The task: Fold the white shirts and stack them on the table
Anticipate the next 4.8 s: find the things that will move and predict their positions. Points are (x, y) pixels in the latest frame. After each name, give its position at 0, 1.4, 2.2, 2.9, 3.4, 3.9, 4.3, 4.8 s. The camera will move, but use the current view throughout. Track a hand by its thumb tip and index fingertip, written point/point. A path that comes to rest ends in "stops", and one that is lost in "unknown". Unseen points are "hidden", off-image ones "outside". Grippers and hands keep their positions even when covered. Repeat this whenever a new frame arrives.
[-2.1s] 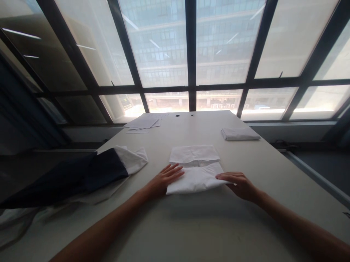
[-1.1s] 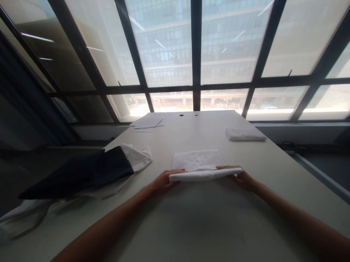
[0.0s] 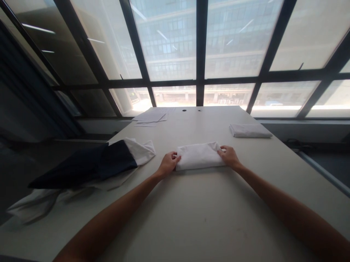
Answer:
folded white shirt: (200, 156) (202, 159) (204, 165) (204, 164) (200, 167) (198, 166) (197, 167) (202, 167)
left hand: (183, 156)/(181, 156) (182, 163)/(182, 157) (189, 172)/(188, 180) (200, 194)/(208, 193) (196, 160)/(196, 151) (195, 162)/(198, 153) (180, 160)/(179, 153) (189, 172)/(191, 160)
right hand: (218, 151)/(217, 149) (226, 152)/(226, 147) (220, 153)/(218, 149) (205, 164)/(211, 154) (204, 158)/(200, 153) (198, 164)/(200, 153) (212, 159)/(215, 150) (224, 155)/(222, 149)

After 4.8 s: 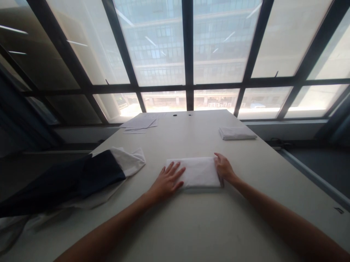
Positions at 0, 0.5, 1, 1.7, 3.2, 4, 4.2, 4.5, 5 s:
folded white shirt: (194, 172) (195, 172) (192, 166) (193, 159) (228, 131) (235, 130) stops
left hand: (181, 179)/(183, 167) (180, 178)/(182, 166) (172, 168)/(173, 160) (185, 183)/(188, 168) (212, 133)/(212, 127) (223, 131)/(221, 127) (215, 130)/(213, 127) (203, 138)/(202, 135) (192, 148)/(192, 144)
right hand: (215, 158)/(213, 153) (212, 159)/(211, 163) (210, 168)/(206, 162) (202, 159)/(198, 155) (244, 131)/(247, 127) (253, 130)/(253, 130) (259, 131)/(256, 129) (236, 140)/(233, 140) (207, 148)/(206, 148)

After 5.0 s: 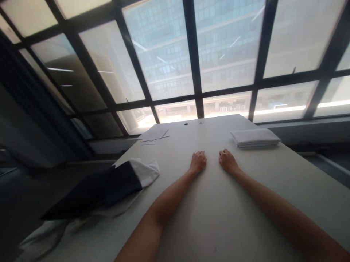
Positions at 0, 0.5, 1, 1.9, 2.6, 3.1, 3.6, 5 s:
navy blue shirt: (98, 189) (98, 189) (98, 189) (124, 179) (178, 180) (177, 179) (203, 168) (210, 164)
left hand: (205, 157)/(205, 152) (204, 162)/(205, 156) (197, 175)/(199, 168) (155, 175)/(158, 166) (223, 190)/(226, 180) (229, 200)/(232, 195) (219, 184)/(221, 177) (173, 162)/(174, 156)
right hand: (221, 156)/(220, 156) (214, 160)/(212, 159) (214, 163)/(212, 159) (209, 165)/(206, 163) (205, 163)/(203, 159) (203, 170)/(199, 164) (230, 162)/(226, 159) (244, 160)/(240, 158)

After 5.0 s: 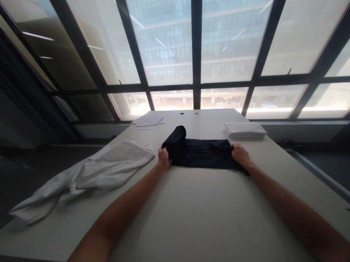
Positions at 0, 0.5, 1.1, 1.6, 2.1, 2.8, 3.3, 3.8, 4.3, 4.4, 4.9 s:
navy blue shirt: (201, 153) (200, 153) (205, 156) (206, 156) (211, 156) (211, 156) (211, 156) (212, 157) stops
left hand: (168, 147)/(168, 141) (158, 149)/(161, 141) (183, 162)/(184, 158) (183, 164)/(186, 158) stops
right hand: (233, 149)/(230, 147) (234, 149)/(231, 147) (246, 146)/(243, 144) (232, 149)/(231, 144) unknown

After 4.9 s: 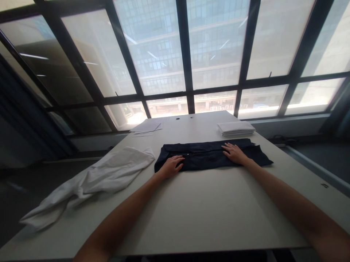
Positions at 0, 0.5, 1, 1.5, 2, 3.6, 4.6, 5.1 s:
left hand: (182, 165)/(185, 160) (181, 166)/(183, 162) (182, 165)/(184, 163) (181, 165)/(185, 162) (181, 165)/(185, 162) (177, 165)/(173, 161) (172, 166)/(172, 161) (169, 174)/(169, 173)
right hand: (224, 152)/(221, 147) (219, 158)/(215, 155) (218, 159)/(215, 157) (218, 158)/(216, 156) (219, 158)/(216, 156) (220, 161)/(220, 160) (259, 157)/(257, 156) unknown

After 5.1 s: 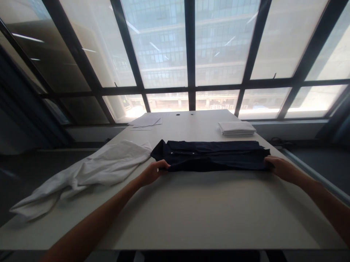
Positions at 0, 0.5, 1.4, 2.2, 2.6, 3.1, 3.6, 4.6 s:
navy blue shirt: (211, 156) (210, 163) (214, 166) (211, 167) (211, 167) (211, 168) (212, 168) (215, 176)
left hand: (168, 170)/(168, 169) (171, 179)/(177, 175) (186, 174)/(188, 168) (175, 197)/(191, 196) (185, 196)/(194, 194) (182, 215)/(193, 215) (201, 229)/(217, 211) (195, 187)/(205, 180)

